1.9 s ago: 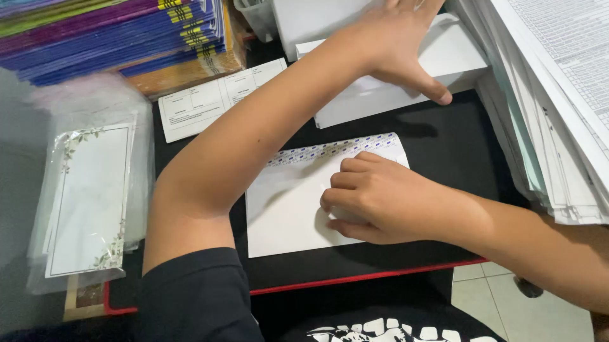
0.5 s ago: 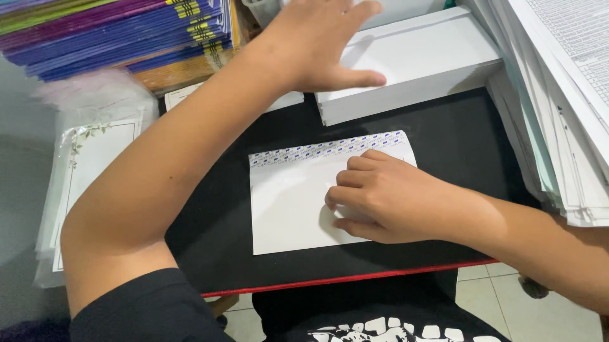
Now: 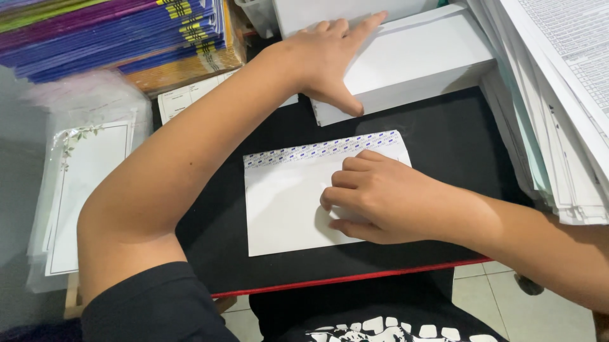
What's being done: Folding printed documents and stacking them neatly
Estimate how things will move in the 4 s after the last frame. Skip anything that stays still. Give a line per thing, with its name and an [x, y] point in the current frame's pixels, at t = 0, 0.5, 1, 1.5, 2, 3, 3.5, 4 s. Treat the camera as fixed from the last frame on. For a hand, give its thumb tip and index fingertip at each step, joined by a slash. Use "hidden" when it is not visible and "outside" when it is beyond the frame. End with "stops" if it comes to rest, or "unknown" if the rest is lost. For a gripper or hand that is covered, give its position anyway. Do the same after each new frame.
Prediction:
left hand: [358, 116]/[383, 13] [356, 115]/[384, 17] [358, 121]/[385, 25] [412, 95]/[408, 5] [431, 57]/[427, 17] [434, 73]/[458, 48] [444, 74]/[472, 60] [429, 59]/[482, 69]

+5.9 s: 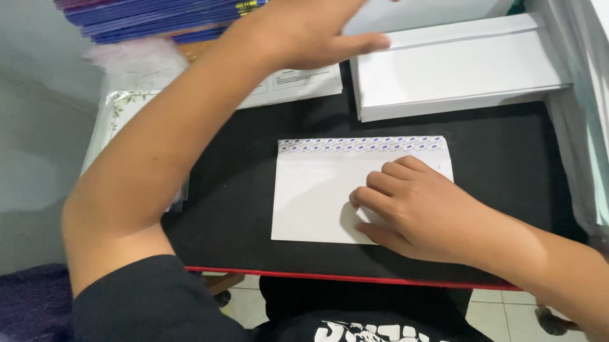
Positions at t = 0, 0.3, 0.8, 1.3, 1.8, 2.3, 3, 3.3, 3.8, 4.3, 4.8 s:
white envelope with patterned flap: [360, 192] [360, 192] [360, 192] [360, 192] [360, 192] [360, 192] [368, 196] [363, 195] [335, 199] [320, 194] [318, 201]
folded two-panel printed form: [281, 85] [281, 85] [242, 66] [266, 77] [265, 76] [301, 179] [346, 109] [325, 122] [335, 138] [327, 162] [326, 161]
left hand: [384, 43]/[366, 12] [316, 93]/[342, 42] [327, 105]/[327, 85] [273, 112]/[271, 88] [248, 86]/[251, 93] [312, 152]/[334, 136] [369, 246]/[366, 178] [364, 246]/[360, 169] [329, 202]/[327, 192] [319, 196]/[315, 189] [311, 196]/[307, 192]
right hand: [361, 224]/[362, 207] [356, 226]/[362, 208] [354, 224]/[360, 205] [352, 229]/[365, 160] [357, 226]/[371, 161] [381, 160]/[397, 106] [415, 136]/[411, 85] [424, 126]/[404, 94] [417, 139]/[404, 101] [412, 155]/[384, 103] [402, 151]/[384, 101]

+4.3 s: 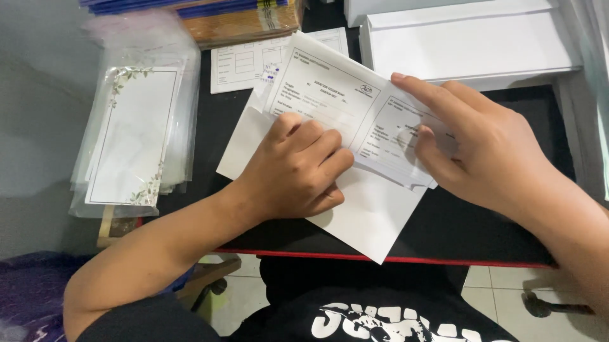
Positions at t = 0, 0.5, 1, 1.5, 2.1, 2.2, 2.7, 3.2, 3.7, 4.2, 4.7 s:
white envelope with patterned flap: [330, 173] [331, 178] [329, 179] [333, 173] [331, 154] [328, 156] [324, 158] [319, 150] [319, 144] [329, 114] [336, 122]
folded two-panel printed form: [362, 122] [362, 116] [361, 113] [353, 119] [336, 103] [335, 101] [332, 95] [323, 97] hidden hidden hidden
left hand: [331, 173]/[328, 166] [326, 171]/[322, 167] [326, 169]/[328, 169] [334, 155]/[337, 154] [318, 148]/[320, 132] [315, 151]/[319, 138] [325, 151]/[314, 142] [321, 145]/[312, 136] [328, 158]/[323, 149] [339, 137]/[326, 133] [341, 146]/[330, 140]
right hand: [427, 132]/[401, 78] [417, 128]/[402, 75] [433, 126]/[403, 90] [400, 143]/[395, 84] [425, 107]/[431, 83] [429, 106]/[427, 83] [417, 121]/[409, 89] [408, 148]/[390, 112] [407, 172]/[359, 152] [402, 154]/[403, 140] [402, 156]/[401, 143]

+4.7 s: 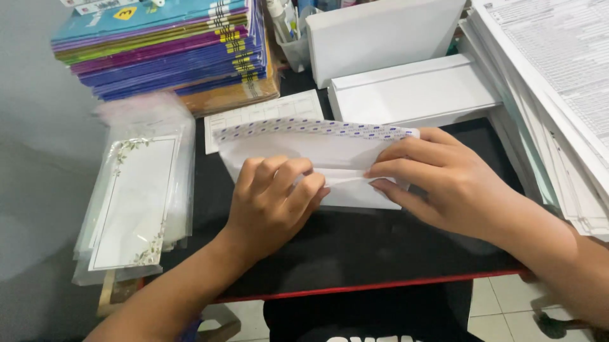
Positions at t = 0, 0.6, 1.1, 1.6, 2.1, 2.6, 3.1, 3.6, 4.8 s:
white envelope with patterned flap: [319, 166] [318, 166] [320, 161] [352, 136] [337, 194] [358, 154] [399, 85] [423, 92] [422, 90]
left hand: [326, 185]/[316, 181] [322, 182]/[321, 183] [319, 178]/[322, 167] [277, 148]/[269, 128] [253, 192]/[250, 164] [326, 206]/[352, 96] [377, 122]/[384, 50] [411, 124]/[413, 65] [317, 119]/[335, 80]
right hand: [375, 187]/[372, 176] [374, 185]/[369, 178] [374, 182]/[367, 167] [432, 132]/[451, 101] [421, 139]/[426, 108] [421, 122]/[415, 97] [360, 213]/[343, 199] [357, 208]/[344, 194] [353, 227]/[344, 213]

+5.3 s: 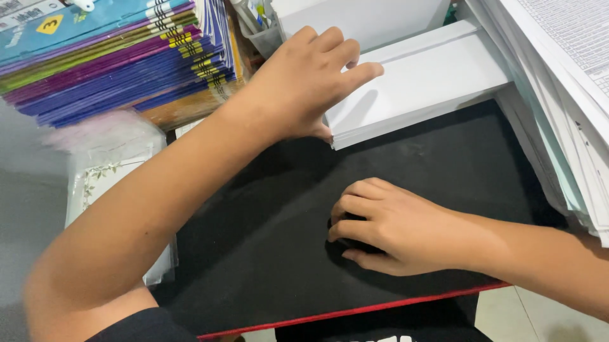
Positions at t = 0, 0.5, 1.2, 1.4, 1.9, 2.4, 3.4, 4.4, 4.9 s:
folded printed form with table: [188, 128] [188, 128] [188, 128] [188, 128] [188, 128] [188, 128] [233, 119] [248, 122] [242, 132]
left hand: [322, 142]/[377, 67] [316, 136]/[407, 81] [369, 97]/[432, 103] [366, 94]/[426, 102] [375, 110]/[424, 112] [348, 101]/[414, 106] [196, 113]/[207, 120] [274, 149]/[257, 83] [338, 12]/outside
right hand: [341, 255]/[333, 241] [343, 256]/[335, 242] [347, 259]/[338, 247] [348, 257]/[339, 243] [335, 260]/[326, 250] [337, 269]/[322, 254] [341, 262]/[327, 244] [339, 257]/[327, 239] [340, 252]/[333, 242]

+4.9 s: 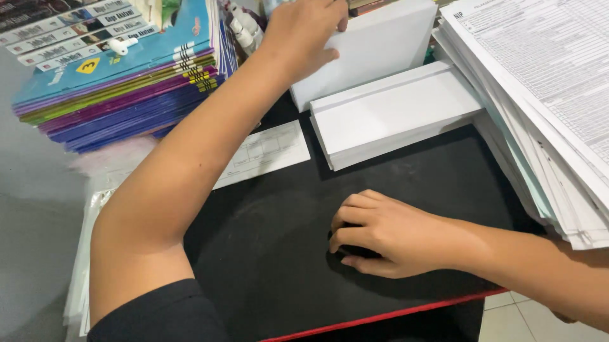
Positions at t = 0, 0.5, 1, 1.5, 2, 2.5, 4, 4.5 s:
white envelope with patterned flap: hidden [380, 21] [344, 242] [346, 244] [348, 252] [355, 257] [348, 260] [347, 255]
left hand: [333, 55]/[334, 27] [318, 11]/[320, 13] [319, 270]/[302, 276] [315, 241]/[312, 211] [302, 224]/[300, 217] [345, 287]/[312, 223] [329, 274]/[299, 246] [327, 267]/[304, 239]
right hand: [343, 261]/[336, 253] [344, 246]/[337, 237] [348, 242]/[342, 214] [352, 236]/[346, 217] [354, 223]/[351, 214] [353, 238]/[352, 221] [352, 254]/[370, 223] [353, 255]/[360, 220]

